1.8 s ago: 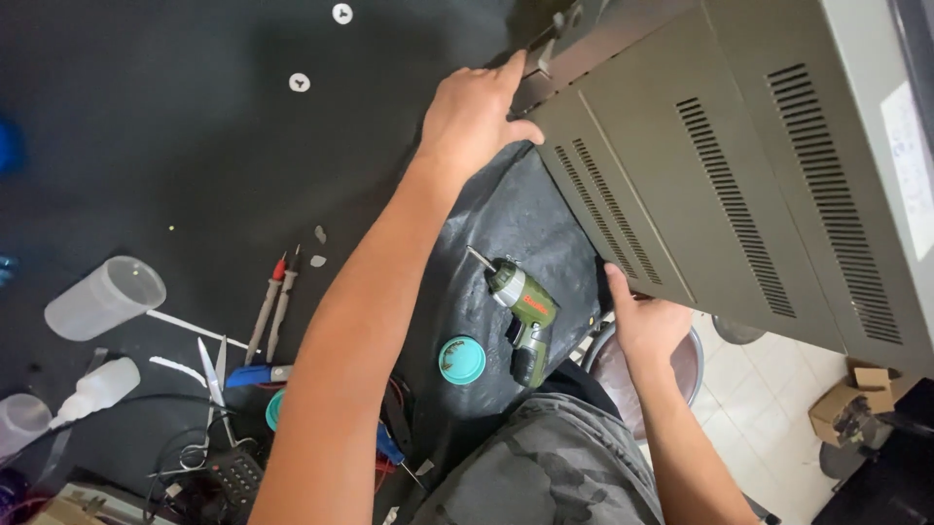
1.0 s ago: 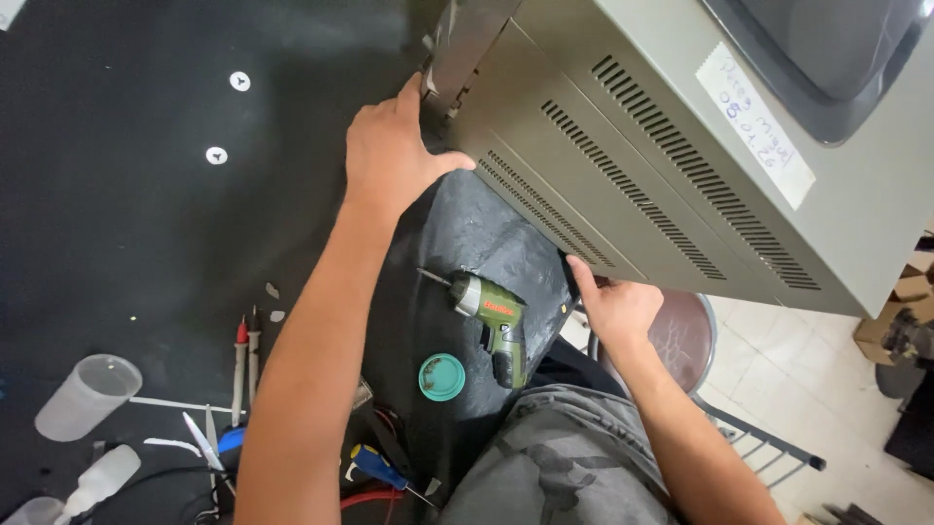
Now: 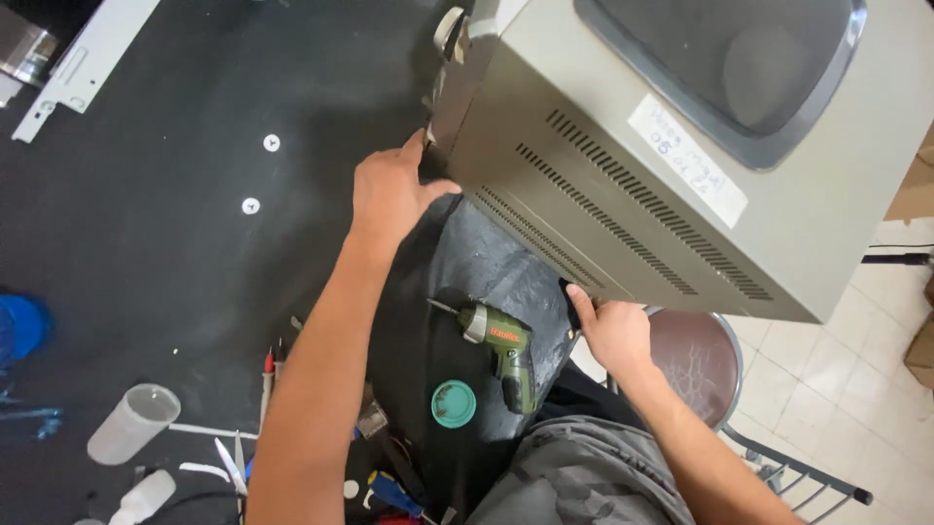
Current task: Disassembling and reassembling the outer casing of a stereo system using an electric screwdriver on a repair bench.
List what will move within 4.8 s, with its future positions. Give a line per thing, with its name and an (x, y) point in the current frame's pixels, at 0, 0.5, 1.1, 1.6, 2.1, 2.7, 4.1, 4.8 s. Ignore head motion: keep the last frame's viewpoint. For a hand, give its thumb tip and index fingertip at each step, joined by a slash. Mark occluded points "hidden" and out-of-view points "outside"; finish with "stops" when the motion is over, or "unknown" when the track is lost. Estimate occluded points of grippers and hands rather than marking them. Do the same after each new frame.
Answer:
grey stereo unit with vented casing: (671, 153) (659, 150) (640, 143) (603, 115) (605, 107) (584, 136) (629, 140) (668, 167)
left hand: (455, 191)/(419, 135) (457, 192)/(420, 136) (461, 191)/(424, 131) (478, 199)/(424, 142) (481, 201)/(429, 150) (484, 199)/(425, 130) (513, 205)/(435, 154) (585, 296)/(559, 289)
right hand: (569, 290)/(592, 333) (569, 291)/(592, 328) (572, 289)/(589, 324) (621, 300)/(630, 330) (616, 294)/(626, 314) (573, 285)/(597, 301) (646, 242)/(658, 234) (672, 294)/(668, 276)

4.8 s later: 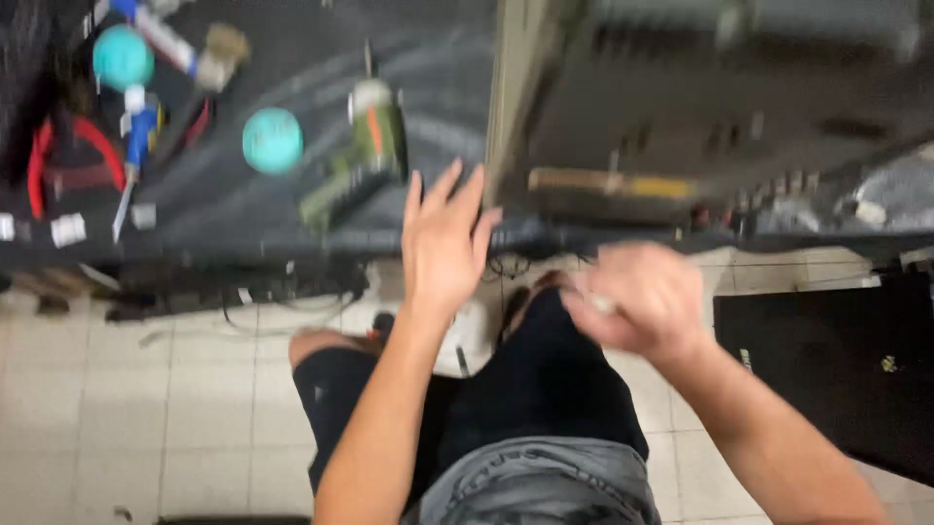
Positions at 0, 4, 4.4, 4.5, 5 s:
grey stereo unit with vented casing: (700, 102) (700, 102) (700, 102) (700, 102) (655, 172)
left hand: (494, 216)/(480, 177) (513, 224)/(503, 160) (505, 225)/(497, 158) (505, 229)/(498, 164) (507, 240)/(497, 195)

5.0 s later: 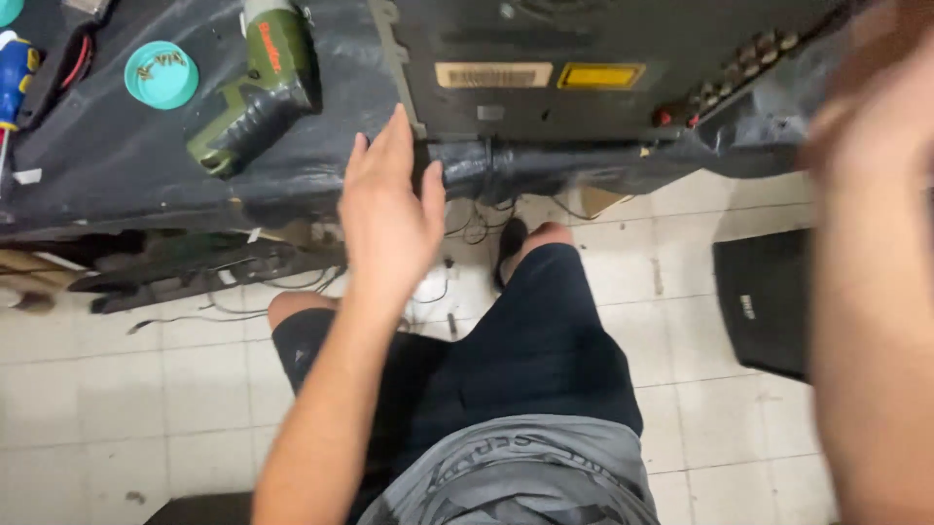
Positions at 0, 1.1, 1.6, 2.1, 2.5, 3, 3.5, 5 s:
grey stereo unit with vented casing: (598, 61) (582, 98) (565, 120) (606, 28) outside outside outside (622, 43)
left hand: (426, 162)/(408, 106) (430, 122)/(428, 94) (421, 119)/(428, 128) (421, 40)/(413, 17) outside outside (416, 99)/(414, 75) (347, 135)/(332, 108)
right hand: (916, 35)/outside (759, 96)/(779, 43) (739, 89)/(724, 98) outside outside outside (779, 38)/outside (391, 69)/(408, 88)

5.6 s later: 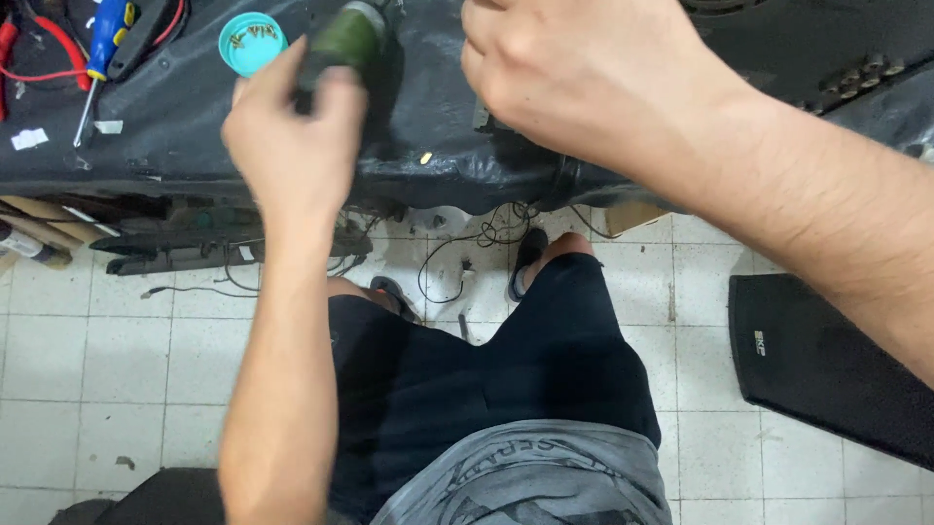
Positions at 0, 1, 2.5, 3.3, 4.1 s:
green electric screwdriver: (344, 47) (479, 227) (487, 227) stops
left hand: (337, 75)/(305, 35) (500, 257)/(458, 215) (513, 248)/(469, 212) (511, 248)/(470, 218) (512, 250)/(472, 220)
right hand: (514, 45)/(529, 64) (555, 30)/(570, 81) (558, 23)/(575, 80) (549, 33)/(568, 79) (547, 36)/(561, 76)

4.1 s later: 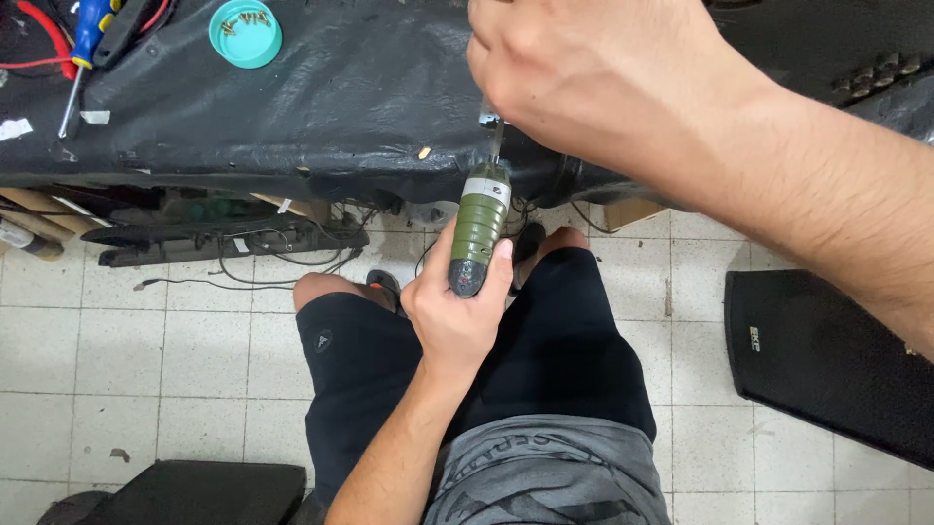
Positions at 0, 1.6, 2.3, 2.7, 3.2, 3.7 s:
grey stereo unit with vented casing: (788, 47) (787, 37) (804, 50) (808, 42) outside outside
green electric screwdriver: (479, 226) (370, 104) (358, 107) stops
left hand: (505, 247)/(464, 216) (433, 140)/(349, 58) (492, 115)/(497, 97) (496, 116)/(499, 96) (499, 102)/(500, 103) (511, 100)/(512, 64)
right hand: (541, 26)/(556, 68) (536, 33)/(555, 65) (561, 28)/(569, 72) (547, 25)/(565, 66) (497, 66)/(480, 13) unknown

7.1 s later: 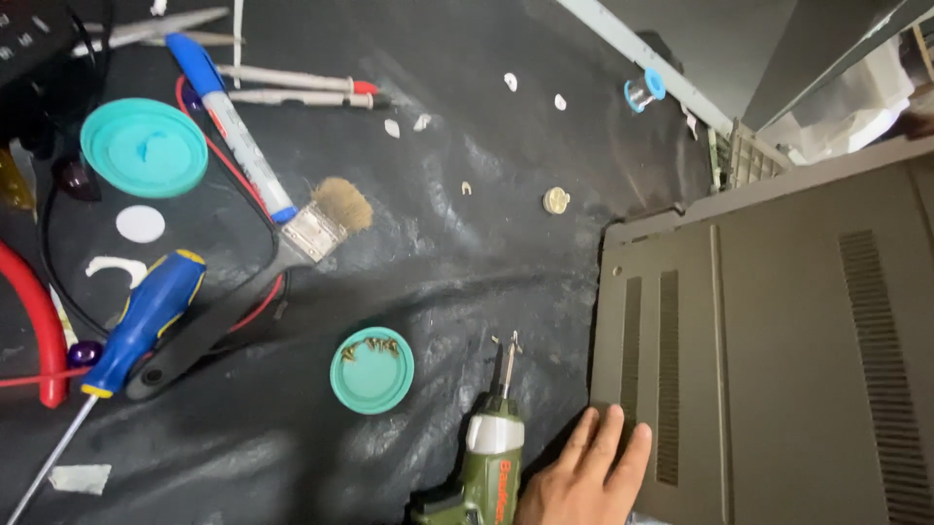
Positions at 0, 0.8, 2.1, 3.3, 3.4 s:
green electric screwdriver: (489, 481) (489, 481) (489, 481) (489, 481) (493, 518)
left hand: (618, 477)/(643, 430) outside/(685, 481) outside/(668, 484) outside outside

